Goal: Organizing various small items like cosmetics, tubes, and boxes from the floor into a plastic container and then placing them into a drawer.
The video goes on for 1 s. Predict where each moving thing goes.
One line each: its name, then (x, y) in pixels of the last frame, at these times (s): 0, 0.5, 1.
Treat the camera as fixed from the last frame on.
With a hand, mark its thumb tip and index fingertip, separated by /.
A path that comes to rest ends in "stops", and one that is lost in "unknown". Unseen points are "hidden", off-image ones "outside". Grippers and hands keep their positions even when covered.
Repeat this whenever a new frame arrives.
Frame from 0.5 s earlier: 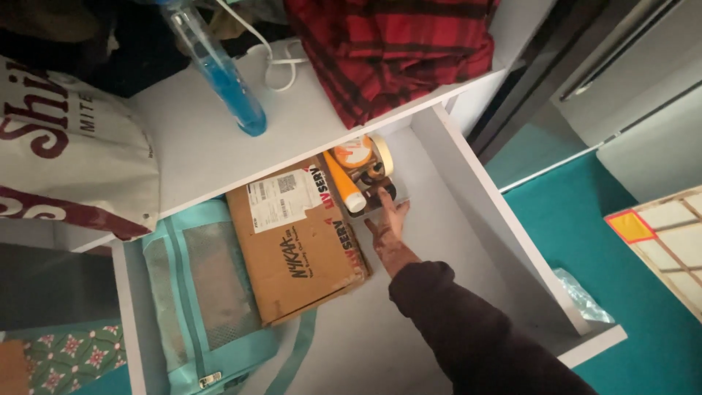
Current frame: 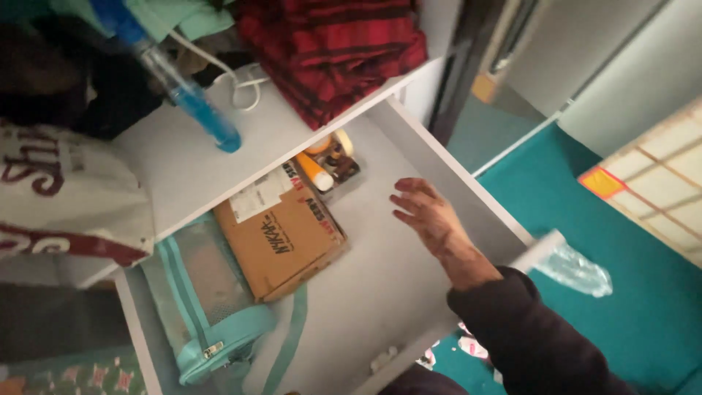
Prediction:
white wooden drawer: (346, 263) (301, 254) (358, 290)
left hand: (312, 393)/(300, 394) (288, 339)/(280, 322) (277, 321)/(267, 306)
right hand: (401, 196)/(403, 182) outside outside

